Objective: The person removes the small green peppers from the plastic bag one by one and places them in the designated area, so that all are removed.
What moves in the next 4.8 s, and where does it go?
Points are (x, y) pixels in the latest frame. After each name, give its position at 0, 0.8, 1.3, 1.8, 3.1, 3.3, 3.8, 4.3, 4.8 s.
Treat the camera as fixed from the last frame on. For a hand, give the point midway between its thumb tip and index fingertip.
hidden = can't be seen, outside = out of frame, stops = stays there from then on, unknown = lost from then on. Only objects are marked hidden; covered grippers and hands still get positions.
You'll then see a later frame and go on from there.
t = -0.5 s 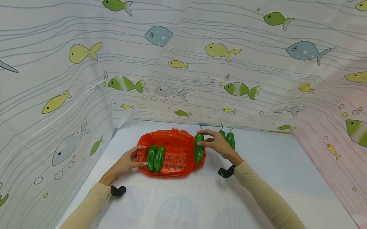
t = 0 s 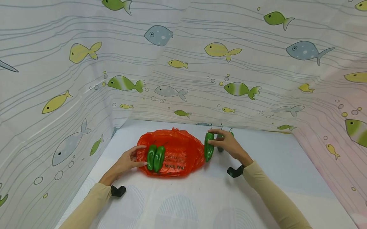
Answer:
small green pepper: (209, 147) (222, 146) (231, 145) (238, 145) (241, 143) stops
right hand: (206, 138) (220, 137) (230, 136) (236, 136) (239, 134) (239, 134) (239, 135) (239, 134) (240, 130)

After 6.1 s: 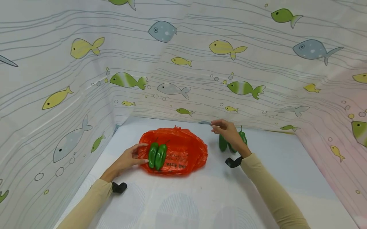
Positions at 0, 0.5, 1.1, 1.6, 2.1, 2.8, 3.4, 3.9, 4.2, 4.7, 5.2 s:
small green pepper: (161, 157) (161, 157) (161, 157) (161, 157) (162, 157) (162, 157) (163, 156) (166, 155) (168, 156) (171, 158) (173, 157)
right hand: (209, 125) (190, 133) (171, 143) (164, 148) (158, 150) (156, 150) (157, 148) (161, 146) (162, 146) (164, 149) (167, 148)

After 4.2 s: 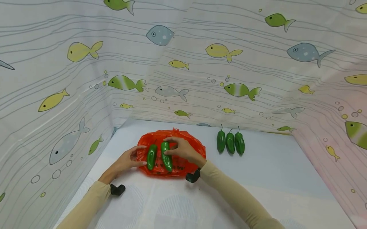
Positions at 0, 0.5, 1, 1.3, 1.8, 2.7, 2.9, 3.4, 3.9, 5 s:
small green pepper: (166, 157) (170, 159) (171, 159) (174, 155) (178, 153) (186, 148) (189, 148) (195, 147) (200, 147) (205, 146)
right hand: (160, 148) (163, 151) (165, 149) (168, 146) (172, 144) (182, 139) (184, 139) (190, 138) (196, 137) (201, 137)

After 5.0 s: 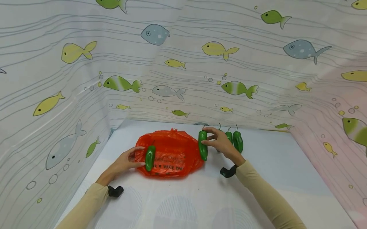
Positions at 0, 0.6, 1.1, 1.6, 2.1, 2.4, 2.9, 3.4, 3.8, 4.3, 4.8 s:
small green pepper: (203, 146) (209, 144) (214, 142) (219, 143) (227, 141) (227, 142) (234, 142) (240, 142) (245, 142) stops
right hand: (199, 137) (206, 135) (213, 134) (221, 134) (226, 133) (228, 133) (234, 133) (239, 134) (243, 134) stops

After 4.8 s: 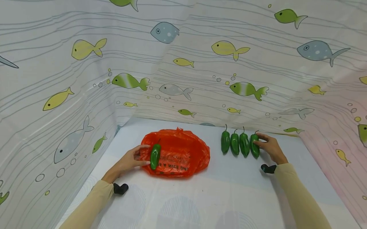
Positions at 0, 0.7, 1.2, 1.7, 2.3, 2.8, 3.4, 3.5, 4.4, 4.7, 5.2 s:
right hand: (253, 138) (258, 134) (248, 127) (229, 127) (206, 132) (191, 137) (174, 147) (171, 149) (161, 152) (158, 152) (153, 154)

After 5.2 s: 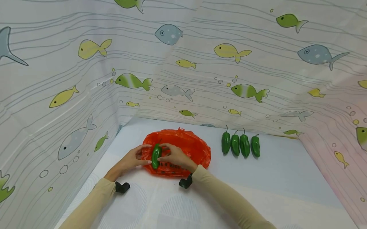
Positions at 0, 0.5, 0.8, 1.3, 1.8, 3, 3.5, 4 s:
small green pepper: (157, 156) (157, 156) (157, 157) (155, 159) (155, 162) (164, 155) (171, 152) (180, 149)
right hand: (154, 153) (154, 150) (154, 149) (150, 153) (148, 153) (156, 146) (163, 144) (173, 139)

